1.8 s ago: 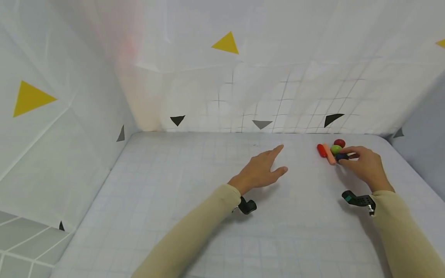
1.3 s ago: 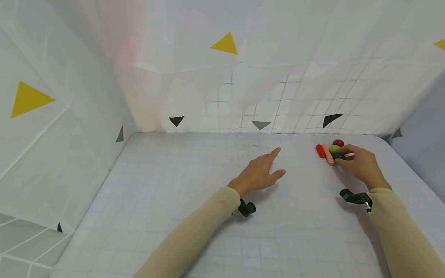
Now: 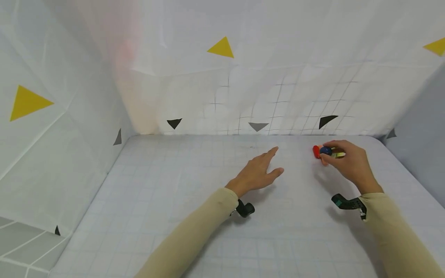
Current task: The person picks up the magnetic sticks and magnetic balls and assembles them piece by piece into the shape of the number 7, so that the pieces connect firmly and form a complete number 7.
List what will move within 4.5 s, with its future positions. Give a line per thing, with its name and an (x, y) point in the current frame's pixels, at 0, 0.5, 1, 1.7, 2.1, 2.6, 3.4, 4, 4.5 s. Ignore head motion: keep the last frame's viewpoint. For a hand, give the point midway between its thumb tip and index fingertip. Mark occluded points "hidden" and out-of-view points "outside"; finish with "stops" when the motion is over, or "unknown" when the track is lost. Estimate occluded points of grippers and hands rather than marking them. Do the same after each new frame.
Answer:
blue magnetic ball: (325, 151) (313, 152) (297, 155) (275, 158) (261, 161) (246, 161) (226, 165) stops
right hand: (327, 151) (315, 154) (300, 156) (279, 160) (264, 162) (249, 163) (230, 167) (237, 165) (267, 171)

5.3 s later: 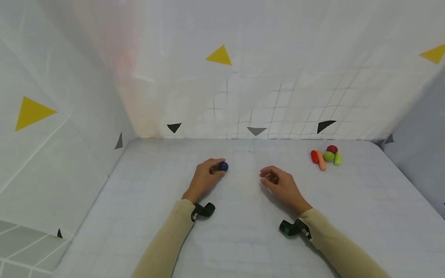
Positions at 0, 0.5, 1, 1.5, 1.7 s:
right hand: (266, 177) (266, 177) (266, 177) (274, 168) (286, 158)

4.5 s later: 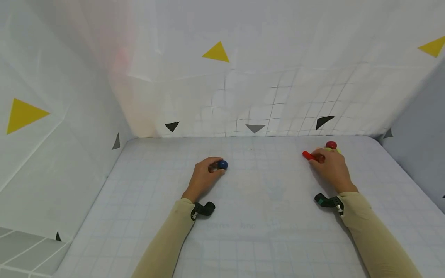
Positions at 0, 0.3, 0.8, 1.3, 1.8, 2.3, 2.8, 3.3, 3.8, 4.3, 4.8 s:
red magnetic stick: (309, 156) (308, 153) (306, 148) (295, 145) (284, 148) (274, 150) (261, 154) (254, 156) (245, 158) (240, 162) (234, 166)
right hand: (316, 159) (316, 156) (314, 151) (303, 146) (293, 149) (281, 152) (268, 155) (261, 157) (253, 159) (246, 162) (242, 164)

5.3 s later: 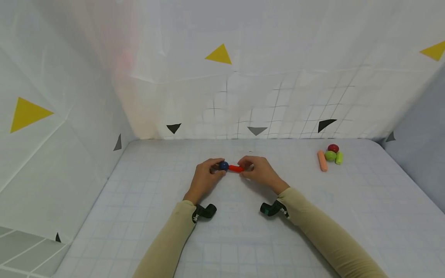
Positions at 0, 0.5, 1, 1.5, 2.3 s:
right hand: (244, 169) (246, 167) (250, 165) (268, 161) (291, 147)

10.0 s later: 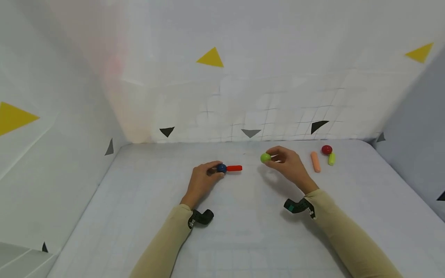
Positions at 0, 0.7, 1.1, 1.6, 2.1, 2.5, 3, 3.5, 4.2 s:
green magnetic ball: (266, 158) (252, 165) (249, 167) stops
right hand: (270, 159) (257, 166) (253, 167) (251, 168) (251, 169) (254, 169) (258, 164) (271, 154) (289, 150)

